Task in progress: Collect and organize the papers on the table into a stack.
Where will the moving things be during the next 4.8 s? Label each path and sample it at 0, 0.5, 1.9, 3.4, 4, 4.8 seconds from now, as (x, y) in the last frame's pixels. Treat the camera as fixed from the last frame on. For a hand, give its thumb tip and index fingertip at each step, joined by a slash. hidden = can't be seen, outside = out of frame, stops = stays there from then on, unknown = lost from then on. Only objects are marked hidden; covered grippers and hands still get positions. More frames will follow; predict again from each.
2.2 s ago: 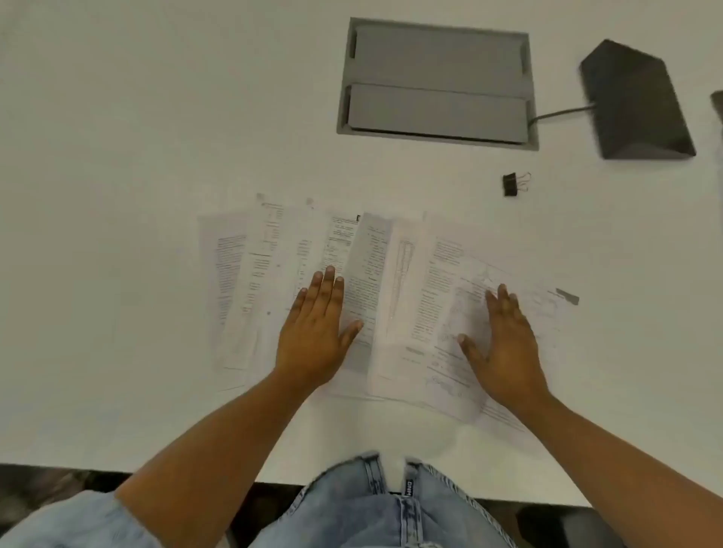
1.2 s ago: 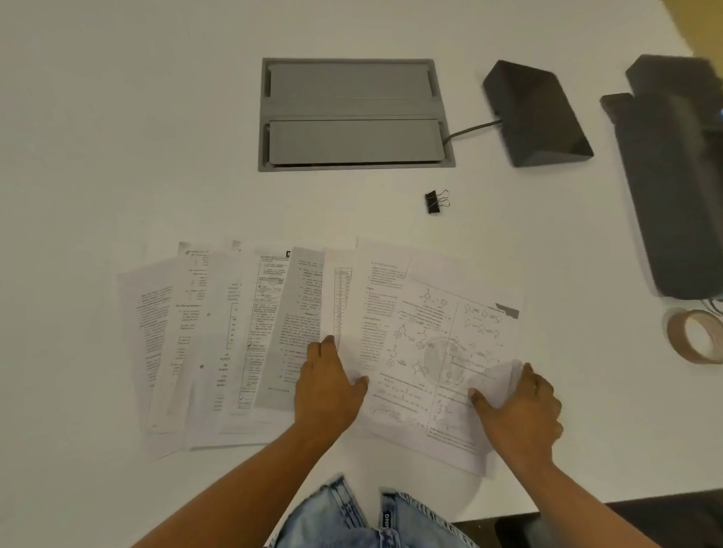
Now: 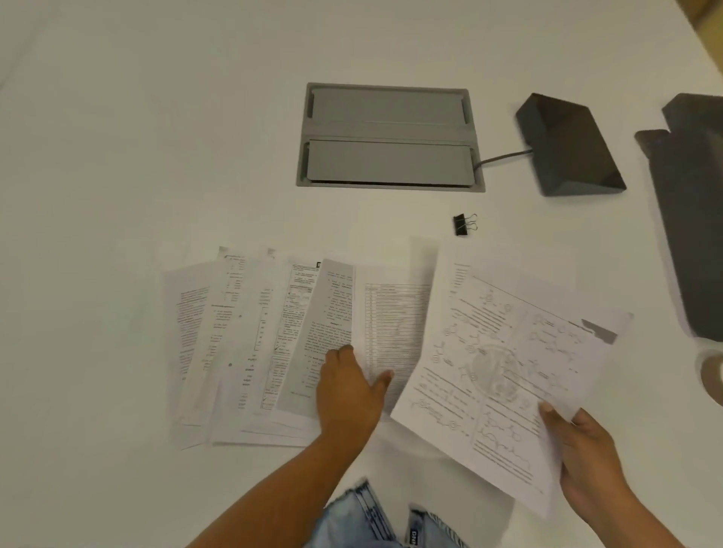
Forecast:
stack of printed papers: (508, 379) (530, 386) (446, 365) (481, 333) (386, 333) (423, 303)
left hand: (391, 369)/(353, 348) (397, 379)/(354, 356) (378, 355)/(381, 344) (217, 347)/(224, 347) (300, 350)/(318, 344) (326, 346)/(330, 316)
right hand: (540, 407)/(534, 389) (561, 419)/(554, 399) (479, 386)/(480, 353) (499, 370)/(512, 353) (432, 379)/(441, 343) (429, 376)/(437, 345)

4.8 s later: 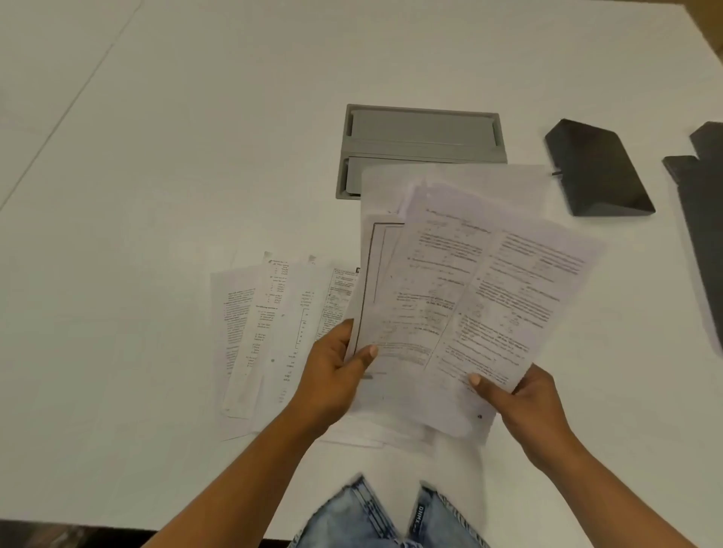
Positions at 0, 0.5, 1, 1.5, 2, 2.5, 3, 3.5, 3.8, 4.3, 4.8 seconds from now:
stack of printed papers: (463, 311) (444, 344) (448, 347) (434, 366) (421, 384) (420, 386) (421, 388) (420, 384) (420, 387) (418, 372) (393, 343)
printed text sheets: (246, 339) (246, 339) (246, 339) (254, 333) (259, 324) (267, 318) (267, 308) (275, 315) (254, 313) (186, 261) (383, 329)
left hand: (374, 346)/(378, 318) (391, 336)/(390, 321) (261, 353)/(226, 346) (283, 369)/(243, 364) (278, 353)/(241, 352) (268, 335)/(273, 339) (273, 321)/(236, 325) (286, 311)/(271, 316) (232, 296)/(234, 296) (114, 243)/(122, 240) (316, 294)/(326, 292)
right hand: (471, 378)/(477, 350) (460, 364)/(464, 345) (484, 368)/(480, 357) (470, 383)/(465, 374) (459, 400)/(453, 392) (458, 399)/(453, 392) (458, 399)/(453, 393) (458, 399)/(452, 393) (458, 399)/(452, 392) (461, 384)/(455, 373) (439, 359)/(431, 345)

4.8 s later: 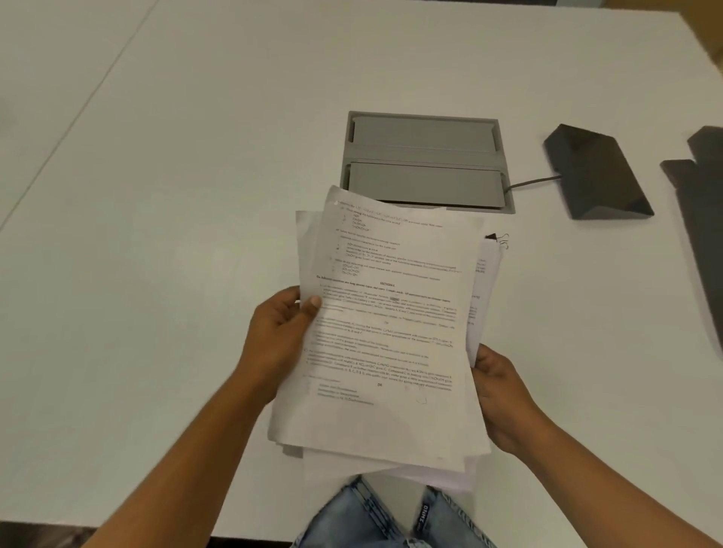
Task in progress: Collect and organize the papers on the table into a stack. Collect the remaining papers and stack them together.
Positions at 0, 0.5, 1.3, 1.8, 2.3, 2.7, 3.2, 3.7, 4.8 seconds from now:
stack of printed papers: (395, 345) (408, 355) (477, 357) (485, 366) (479, 362) (475, 362) (478, 364) (480, 361) (462, 357)
printed text sheets: (386, 328) (405, 344) hidden hidden hidden hidden hidden hidden hidden
sheet with printed table: hidden hidden hidden hidden hidden hidden (319, 317) (321, 297) (269, 263)
gray two-column printed sheets: (340, 336) (340, 336) (340, 336) (378, 336) (383, 327) (376, 328) (379, 329) (383, 316) (451, 374)
left hand: (319, 296)/(329, 295) (361, 326)/(361, 311) (334, 380)/(285, 361) (345, 361)/(325, 361) (329, 338)/(323, 368) (310, 344)/(323, 349) (338, 341)/(324, 335) (318, 328)/(320, 328) (205, 284)/(200, 273)
right hand: (441, 360)/(433, 347) (477, 333)/(451, 332) (517, 375)/(510, 358) (521, 392)/(513, 366) (522, 391)/(510, 364) (515, 386)/(505, 364) (520, 389)/(508, 364) (524, 389)/(508, 362) (497, 370)/(492, 356)

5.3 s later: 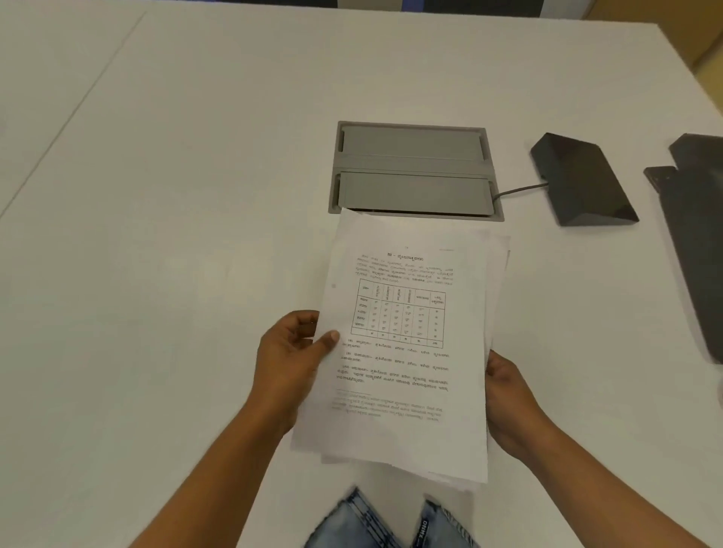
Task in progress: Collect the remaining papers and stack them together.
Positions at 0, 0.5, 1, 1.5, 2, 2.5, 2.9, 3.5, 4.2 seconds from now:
stack of printed papers: (404, 345) (400, 339) (421, 297) (424, 308) (420, 315) (424, 299) (401, 349) (315, 345) (298, 357)
sheet with printed table: (398, 341) (398, 336) (414, 299) (419, 310) (417, 319) (418, 302) (401, 349) (315, 345) (298, 357)
gray two-column printed sheets: (439, 390) (439, 390) (439, 390) (439, 390) (439, 390) (439, 390) (439, 390) (439, 390) (442, 359)
left hand: (338, 332)/(329, 320) (356, 339)/(357, 314) (383, 299)/(365, 263) (391, 303)/(379, 271) (375, 318)/(369, 291) (372, 317)/(373, 305) (352, 356)/(355, 339) (280, 351)/(280, 348) (261, 370)/(263, 361)
right hand: (449, 367)/(439, 353) (457, 344)/(446, 323) (451, 319)/(461, 294) (451, 320)/(456, 290) (437, 336)/(457, 304) (445, 326)/(448, 305) (440, 357)/(432, 337) (467, 386)/(519, 395) (467, 402)/(490, 396)

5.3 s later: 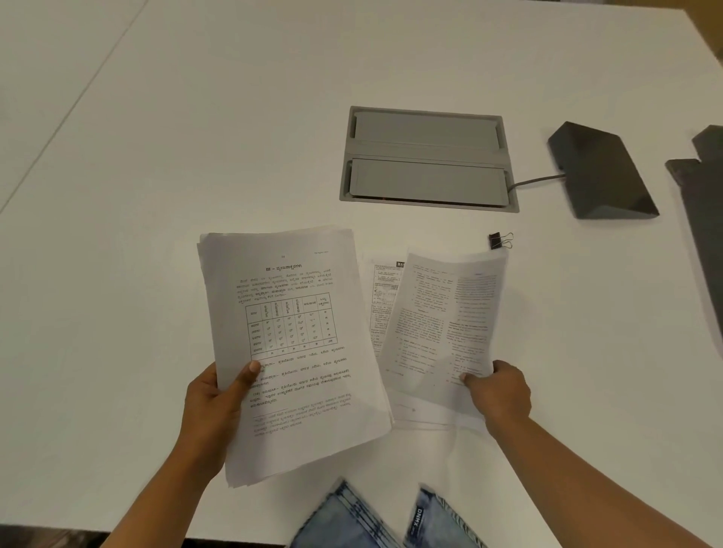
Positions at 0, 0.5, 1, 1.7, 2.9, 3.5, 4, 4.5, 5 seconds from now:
stack of printed papers: (296, 353) (305, 353) (294, 347) (305, 340) (457, 256) (483, 287) (467, 298) (507, 368) (515, 366)
sheet with printed table: (296, 353) (305, 353) (294, 347) (305, 340) hidden hidden hidden hidden hidden
gray two-column printed sheets: (441, 337) (449, 344) (434, 335) (501, 289) (473, 268) (518, 308) (510, 314) (520, 368) (523, 366)
handwritten note sheets: hidden hidden hidden (424, 384) (424, 384) (424, 384) (424, 384) (424, 384) (397, 330)
left hand: (256, 363)/(260, 355) (266, 361)/(268, 355) (255, 356)/(256, 349) (269, 347)/(271, 341) (406, 299)/(399, 268) (429, 276)/(434, 266) (422, 293)/(423, 273) (390, 372)/(338, 358) (365, 363)/(330, 349)
right hand: (459, 376)/(473, 378) (446, 384)/(474, 379) (455, 376)/(468, 371) (517, 372)/(517, 340) (481, 318)/(495, 287) (510, 298)/(531, 262) (500, 326)/(499, 315) (548, 381)/(538, 364) (547, 384)/(549, 365)

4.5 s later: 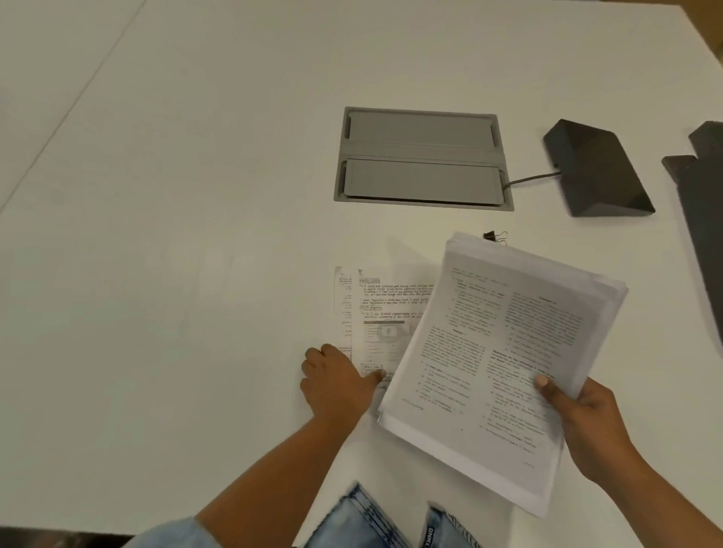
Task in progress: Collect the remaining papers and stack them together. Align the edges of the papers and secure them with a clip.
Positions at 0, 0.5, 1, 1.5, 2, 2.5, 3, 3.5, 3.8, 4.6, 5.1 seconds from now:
stack of printed papers: (499, 367) (507, 365) (518, 372) (531, 368) (426, 329) (432, 333) (431, 349) (429, 308) (438, 297) (448, 287) (450, 289)
gray two-column printed sheets: (497, 367) (504, 365) (516, 372) (527, 371) hidden hidden hidden hidden hidden hidden hidden
handwritten note sheets: (386, 328) (385, 330) (396, 327) (325, 280) (420, 305) (428, 319) (427, 333) (429, 303) (440, 291) (444, 294) (445, 296)
left hand: (384, 372)/(332, 359) (359, 363)/(324, 349) (388, 371)/(337, 346) (296, 308)/(290, 304) (372, 324)/(369, 306) (390, 312)/(387, 291) (388, 320)/(394, 309) (385, 315)/(387, 299) (388, 294)/(395, 279) (379, 252)/(411, 246) (366, 259)/(401, 260)
right hand: (540, 380)/(531, 363) (539, 383)/(541, 363) (550, 392)/(550, 370) (574, 392)/(563, 366) (478, 337)/(481, 322) (504, 299)/(480, 293) (477, 324)/(469, 312) (472, 325)/(479, 296) (477, 304)/(474, 284) (510, 278)/(493, 252) (537, 268)/(498, 259)

